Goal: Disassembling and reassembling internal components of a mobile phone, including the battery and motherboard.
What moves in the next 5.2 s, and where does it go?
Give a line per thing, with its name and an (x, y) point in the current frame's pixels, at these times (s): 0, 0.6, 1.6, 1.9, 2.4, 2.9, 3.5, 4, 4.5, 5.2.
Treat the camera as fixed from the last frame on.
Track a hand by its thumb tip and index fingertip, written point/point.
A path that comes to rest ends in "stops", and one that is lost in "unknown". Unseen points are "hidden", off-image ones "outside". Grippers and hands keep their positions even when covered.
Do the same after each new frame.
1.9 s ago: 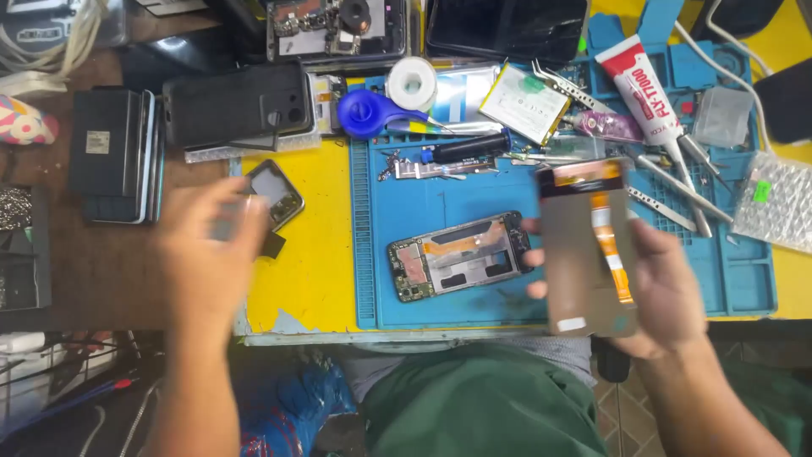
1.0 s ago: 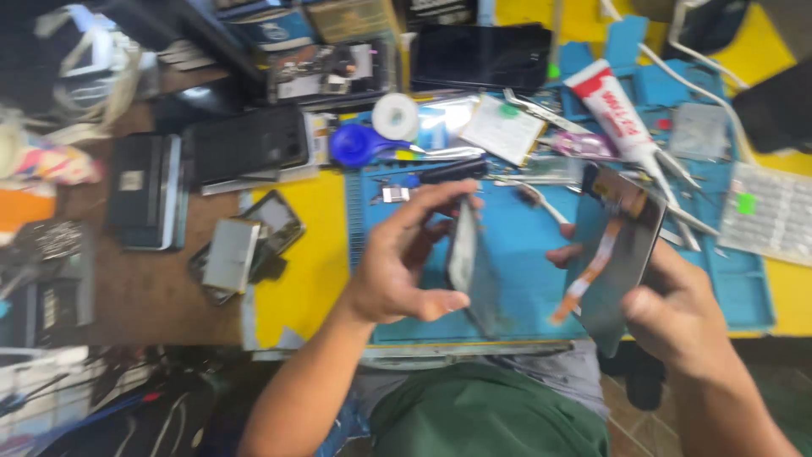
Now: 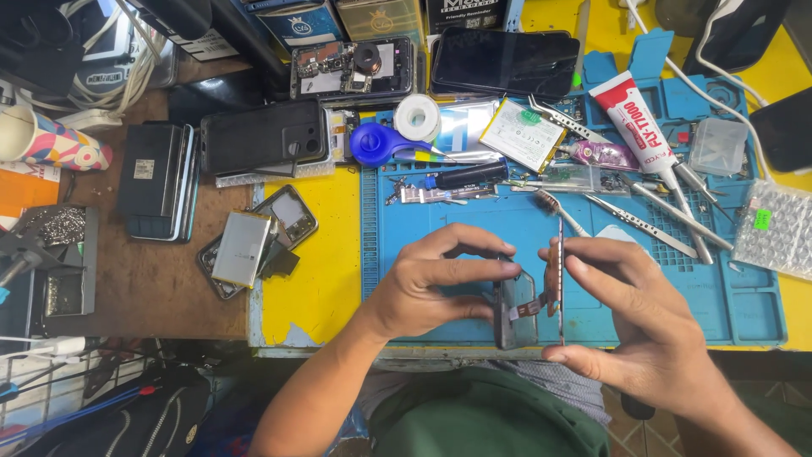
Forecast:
phone display panel with orange flex cable: (561, 279) (514, 316) (497, 321) (493, 328) (517, 296) (506, 309) (514, 320) (472, 308) (470, 307) (462, 281)
opened phone frame with motherboard: (515, 305) (489, 319) (466, 322) (465, 330) (502, 276) (490, 294) (491, 311) hidden hidden hidden
left hand: (497, 315)/(511, 268) (458, 314)/(495, 278) (481, 384)/(488, 274) (475, 392)/(487, 277) (475, 339)/(473, 271) (460, 344)/(466, 293) (452, 350)/(461, 309) (400, 331)/(402, 300) (403, 338)/(400, 309) (405, 319)/(402, 285)
right hand: (554, 356)/(574, 262) (529, 361)/(523, 300) (506, 369)/(499, 312) (505, 365)/(496, 317) (537, 452)/(494, 308) (518, 341)/(476, 324) (524, 342)/(475, 346) (558, 341)/(552, 279) (572, 310)/(568, 259) (528, 355)/(531, 282)

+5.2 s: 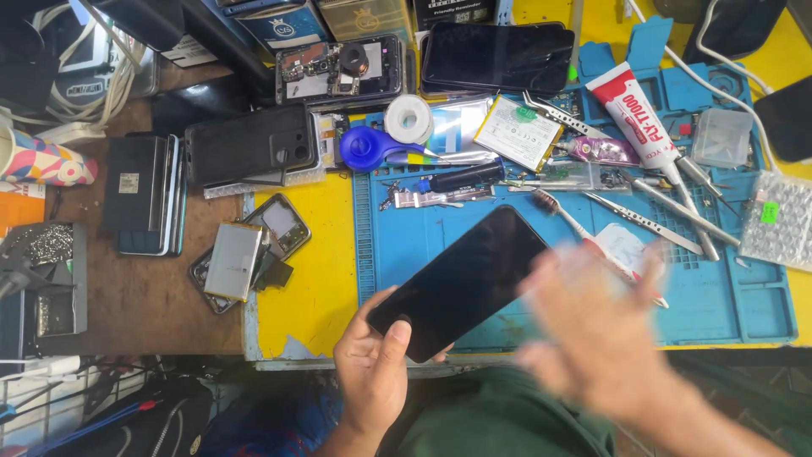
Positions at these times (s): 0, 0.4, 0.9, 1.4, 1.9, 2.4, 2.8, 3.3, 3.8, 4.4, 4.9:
phone display panel with orange flex cable: (459, 283) (481, 309) (492, 347) (478, 307) (471, 284) hidden hidden hidden hidden hidden hidden
opened phone frame with motherboard: hidden hidden (486, 333) (474, 303) (463, 275) (506, 266) (507, 337) (498, 355) (472, 349) (492, 355) (484, 346)
left hand: (402, 326)/(398, 290) (415, 340)/(417, 307) (418, 367)/(414, 337) (408, 337)/(409, 306) (412, 339)/(401, 308) (494, 353)/(516, 332) (469, 359)/(475, 352) (451, 363)/(452, 360) (436, 356)/(445, 356) (458, 355)/(450, 364) (461, 355)/(451, 359)
right hand: (529, 359)/(530, 283) (617, 273)/(627, 192) (570, 349)/(562, 317) (556, 332)/(551, 278) (573, 282)/(599, 261) (523, 271)/(518, 242) (511, 320)/(488, 302) (492, 342)/(459, 311) (496, 376)/(495, 377) (488, 351)/(483, 336) (510, 380)/(501, 345)

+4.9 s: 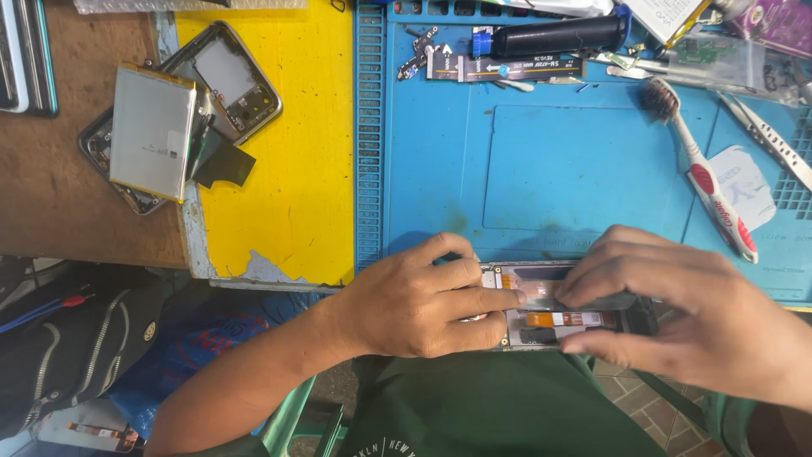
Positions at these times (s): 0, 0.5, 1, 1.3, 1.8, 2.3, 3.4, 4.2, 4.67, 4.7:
opened phone frame with motherboard: (543, 307) (524, 305) (524, 303) (524, 302) (525, 303) (525, 302) (621, 362) (752, 85) (688, 107) (684, 105)
left hand: (508, 315)/(493, 318) (500, 296)/(485, 314) (503, 306)/(498, 315) (506, 312)/(499, 317) (504, 306)/(496, 319) (507, 312)/(500, 318) (576, 379)/(558, 375) (727, 74)/outside (704, 73)/(762, 19) (697, 74)/(752, 21)
right hand: (574, 357)/(569, 310) (549, 345)/(536, 324) (547, 338)/(533, 325) (551, 339)/(535, 325) (556, 336)/(536, 323) (540, 362)/(540, 326) (567, 320)/(486, 264) outside (735, 72)/(750, 52) (731, 73)/(746, 52)

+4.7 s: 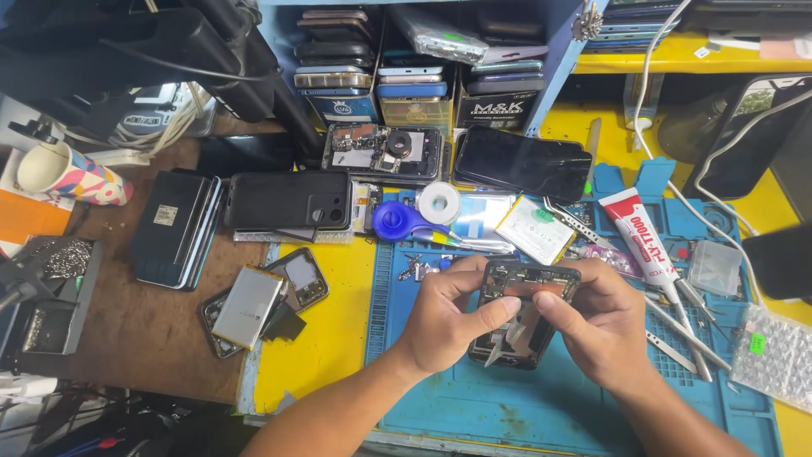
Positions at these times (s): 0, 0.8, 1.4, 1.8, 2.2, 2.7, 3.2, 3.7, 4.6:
opened phone frame with motherboard: (521, 312) (502, 290) (500, 300) (504, 295) (554, 262) (549, 267) (540, 276) (534, 280) (524, 291)
left hand: (514, 301)/(532, 282) (493, 277)/(495, 290) (491, 278)/(501, 280) (494, 272)/(508, 259) (519, 314)/(527, 269) (519, 302)/(528, 289) (513, 294)/(516, 286) (509, 288)/(513, 291) (502, 278)/(501, 299)
right hand: (542, 299)/(548, 290) (503, 321)/(513, 303) (510, 312)/(522, 309) (522, 301)/(547, 302) (566, 267)/(601, 270) (561, 275)/(595, 276) (549, 286)/(582, 287) (547, 293)/(577, 292) (538, 307)/(567, 303)

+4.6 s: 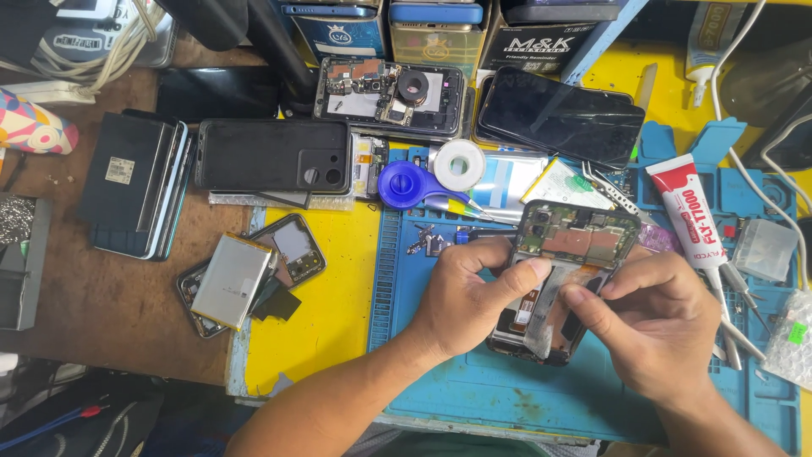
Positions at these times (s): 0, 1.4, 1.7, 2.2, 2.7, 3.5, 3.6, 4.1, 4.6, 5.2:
opened phone frame with motherboard: (562, 279) (569, 276) (570, 278) (577, 280) (583, 262) (579, 264) (578, 266) (578, 266) (581, 268) (586, 270)
left hand: (539, 264)/(533, 287) (556, 281)/(540, 303) (555, 277)/(557, 291) (567, 289)/(559, 298) (564, 298)/(571, 287) (580, 308)/(581, 280) (575, 310)/(579, 281) (575, 307)/(576, 283) (571, 310)/(577, 288) (569, 311)/(575, 286)
right hand: (576, 297)/(615, 296) (541, 327)/(602, 283) (569, 295)/(588, 290) (568, 300)/(601, 280) (576, 282)/(619, 264) (564, 309)/(606, 291) (562, 309)/(603, 289) (559, 312)/(593, 309) (563, 309)/(612, 331) (570, 310)/(598, 307)

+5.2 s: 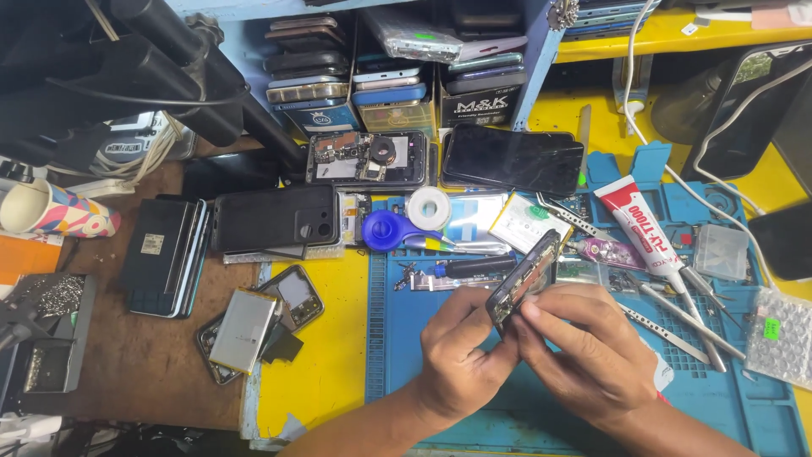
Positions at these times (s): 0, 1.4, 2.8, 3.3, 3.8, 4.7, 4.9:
opened phone frame with motherboard: (524, 279) (531, 289) (506, 249) (519, 268) (532, 287) (515, 282) (511, 285)
right hand: (517, 316)/(531, 307) (518, 317)/(531, 312) (522, 309)/(512, 279) (516, 307)/(501, 275) (549, 309)/(521, 261) (507, 298)/(546, 271) (503, 300)/(566, 221)

